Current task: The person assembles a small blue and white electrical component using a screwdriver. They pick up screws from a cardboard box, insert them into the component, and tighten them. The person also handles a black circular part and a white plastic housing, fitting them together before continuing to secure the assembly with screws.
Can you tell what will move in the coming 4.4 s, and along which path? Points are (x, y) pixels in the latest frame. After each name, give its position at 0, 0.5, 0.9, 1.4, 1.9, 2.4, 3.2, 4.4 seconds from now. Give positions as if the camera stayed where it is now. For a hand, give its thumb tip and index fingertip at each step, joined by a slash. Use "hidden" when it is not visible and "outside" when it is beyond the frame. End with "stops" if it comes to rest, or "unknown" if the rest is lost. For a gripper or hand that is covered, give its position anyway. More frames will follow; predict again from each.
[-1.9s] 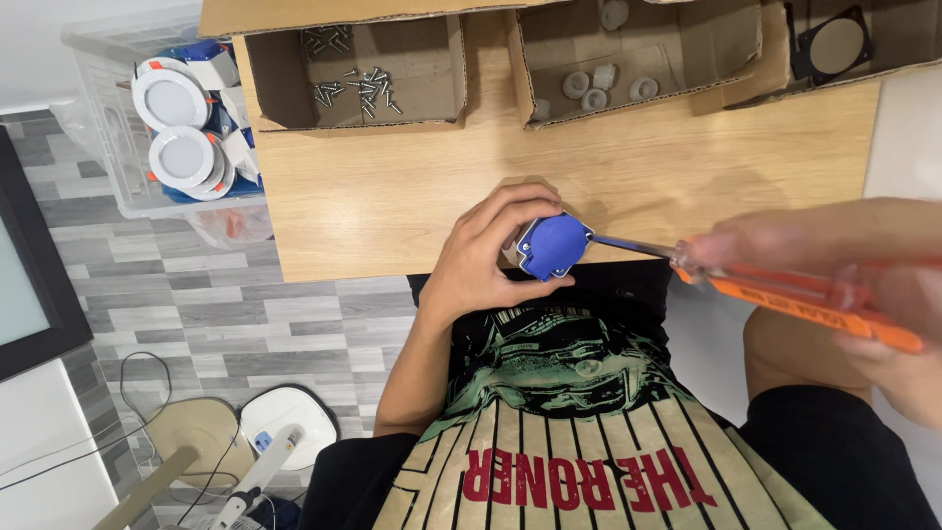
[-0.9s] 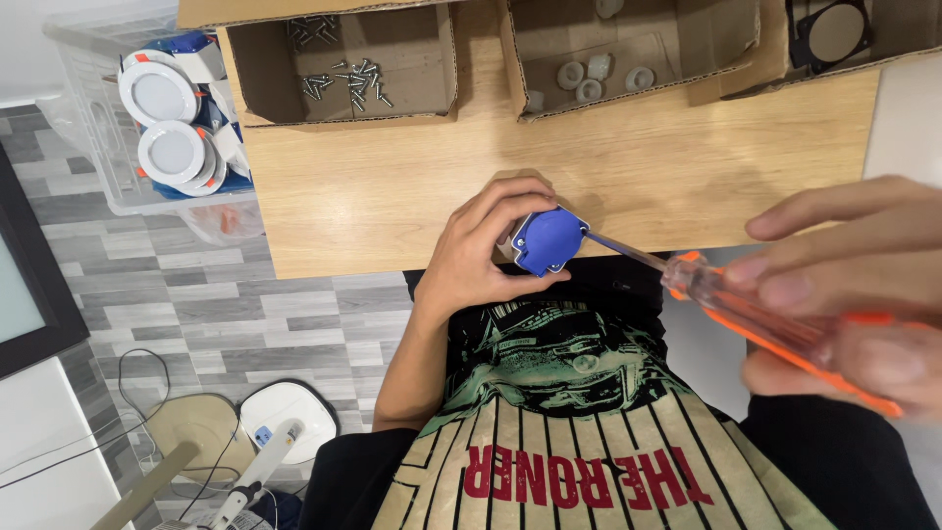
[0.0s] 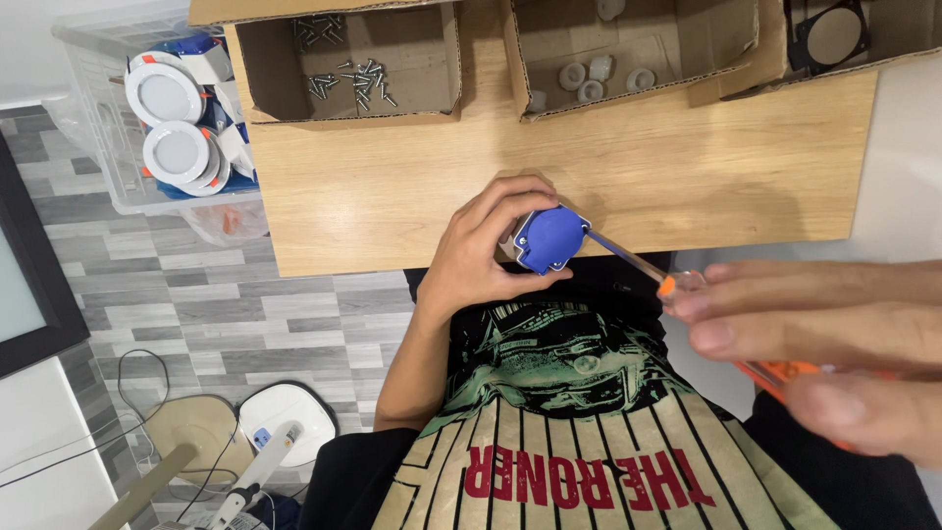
orange-handled screwdriver: (706, 306) (699, 288) (703, 298) (684, 306) (691, 303) (699, 288) (890, 341) (608, 169)
left hand: (578, 285)/(559, 211) (579, 285)/(560, 210) (579, 285)/(560, 211) (580, 284)/(561, 211) (583, 284)/(564, 209) (582, 288)/(559, 217) (577, 285)/(562, 228) (580, 265)/(576, 230)
right hand: (806, 386)/(703, 334) (649, 323)/(754, 262) (721, 378)/(712, 312) (675, 356)/(678, 273) (619, 388)/(705, 281) (662, 341)/(697, 254) outside (665, 195)/(680, 184)

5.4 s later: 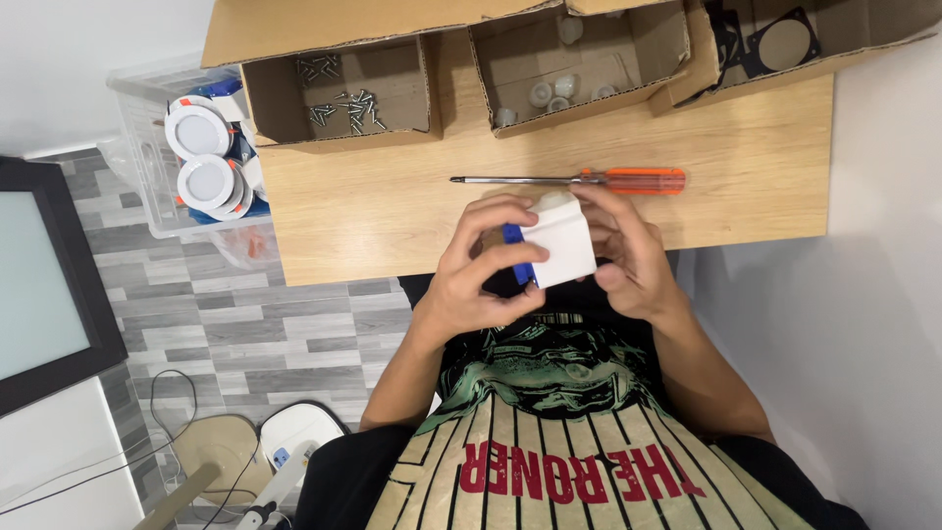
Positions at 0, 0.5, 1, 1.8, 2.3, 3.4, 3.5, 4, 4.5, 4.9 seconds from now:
assembled blue and white socket: (552, 244) (550, 254) (550, 244) (555, 242) (544, 246) (531, 241) (534, 243) (531, 250) (465, 278) (289, 291)
left hand: (550, 280)/(548, 263) (560, 309)/(537, 215) (556, 292)/(541, 232) (542, 275)/(534, 225) (546, 286)/(524, 210) (546, 283)/(508, 212) (543, 282)/(510, 220) (541, 316)/(500, 205) (503, 333)/(461, 233) (281, 352)/(275, 246)
right hand: (600, 275)/(579, 192) (569, 298)/(586, 236) (575, 288)/(576, 202) (582, 279)/(574, 197) (554, 294)/(568, 219) (551, 300)/(580, 192) (565, 286)/(575, 189) (538, 287)/(556, 230) (511, 310)/(505, 258) (493, 285)/(481, 252)

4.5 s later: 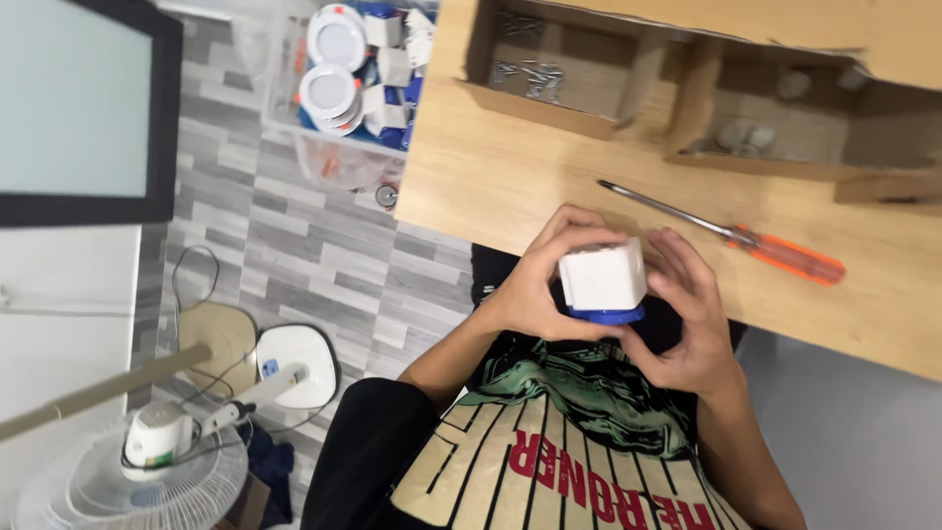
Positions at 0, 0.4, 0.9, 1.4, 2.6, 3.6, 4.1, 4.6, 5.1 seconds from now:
assembled blue and white socket: (603, 281) (432, 225) (279, 101) (367, 110) hidden hidden hidden hidden hidden
blue socket cover with black insert: hidden hidden hidden hidden hidden hidden hidden outside (718, 200)
left hand: (619, 347)/(621, 238) (403, 278)/(433, 179) (232, 102)/(282, 65) (342, 89)/(363, 89) outside outside outside outside (696, 273)/(729, 169)
right hand: (619, 327)/(656, 278) (609, 297)/(619, 262) (603, 286)/(603, 259) (606, 283)/(606, 261) (611, 317)/(610, 305) (479, 445)/(488, 428) (477, 429)/(506, 429) (643, 411)/(609, 381) outside

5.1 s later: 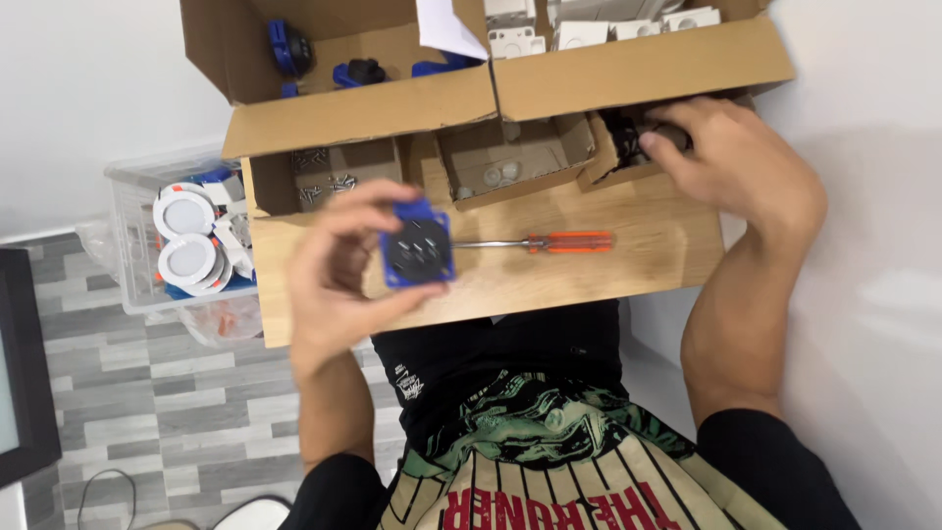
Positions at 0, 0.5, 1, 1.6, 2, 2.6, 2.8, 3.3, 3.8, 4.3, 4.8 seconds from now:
blue socket cover with black insert: (417, 247) (496, 293) (498, 283) (495, 289) (490, 280) stops
black ring gasket: hidden hidden hidden hidden (648, 207) (498, 286) (492, 278) stops
left hand: (441, 299)/(402, 229) (517, 322)/(505, 281) (520, 315)/(502, 274) (514, 322)/(495, 275) (496, 311)/(463, 273) (485, 296)/(488, 300) (480, 288)/(485, 293) (489, 291)/(490, 291) (488, 290)/(490, 290) (488, 293)/(490, 293) (487, 294)/(489, 301)
right hand: (652, 147)/(655, 127) (625, 129)/(634, 136) (654, 139)/(665, 137) (666, 125)/(683, 139) (666, 202)/(687, 184) (515, 291)/(523, 278) (512, 291)/(512, 280) (519, 288)/(512, 291) (516, 288)/(509, 288) (512, 291)/(509, 291) (515, 287)/(510, 299)

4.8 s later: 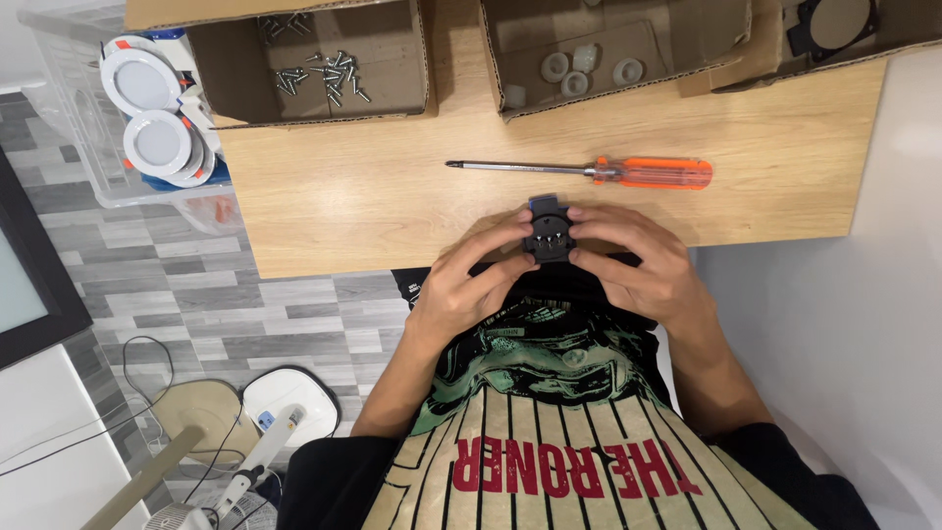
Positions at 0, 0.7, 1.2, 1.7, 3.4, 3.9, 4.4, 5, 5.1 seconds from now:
blue socket cover with black insert: (549, 233) (550, 239) (550, 243) (546, 245) (497, 218) (468, 220) (457, 228) (459, 235) (459, 238)
black ring gasket: (549, 236) (550, 240) (550, 246) (546, 247) (496, 222) (467, 222) (457, 231) (459, 239) (459, 241)
white plastic housing: hidden hidden hidden hidden hidden hidden (774, 7) (544, 254) (543, 250)
left hand: (539, 259)/(540, 267) (566, 280)/(542, 238) (564, 269)/(542, 228) (558, 269)/(540, 233) (517, 256)/(491, 200) (485, 273)/(442, 179) (472, 281)/(428, 190) (445, 284)/(437, 199) (437, 270)/(438, 202)
right hand: (576, 248)/(567, 264) (593, 236)/(588, 212) (573, 229)/(568, 227) (570, 229)/(566, 230) unknown

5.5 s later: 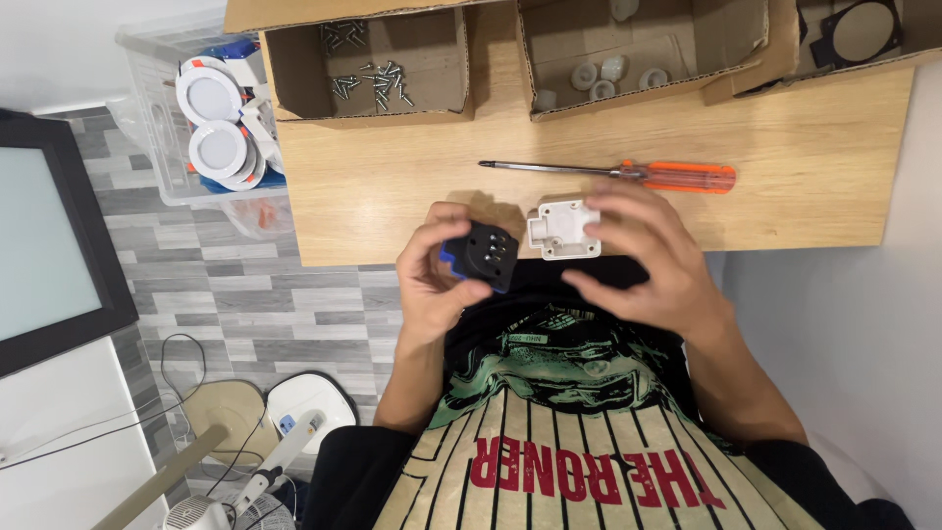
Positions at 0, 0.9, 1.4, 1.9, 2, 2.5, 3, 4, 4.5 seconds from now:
blue socket cover with black insert: (481, 255) (574, 261) (570, 235) (568, 232) (568, 232) (566, 231) (566, 230) (575, 234) (580, 232)
white plastic housing: (567, 230) (569, 215) (569, 211) (566, 211) (566, 211) (561, 212) (568, 214) (580, 217) (584, 220)
left hand: (492, 296)/(464, 229) (564, 288)/(555, 240) (566, 276)/(551, 218) (569, 274)/(553, 215) (570, 275)/(553, 216) (571, 238)/(578, 195) (571, 235)/(569, 208) (585, 227)/(591, 209) (580, 255)/(591, 207)
right hand: (564, 279)/(581, 237) (587, 290)/(611, 241) (581, 262)/(599, 215) (579, 258)/(597, 213) (581, 257)/(596, 213) (575, 249)/(576, 198) (578, 234)/(560, 204) (593, 79)/(613, 74) unknown

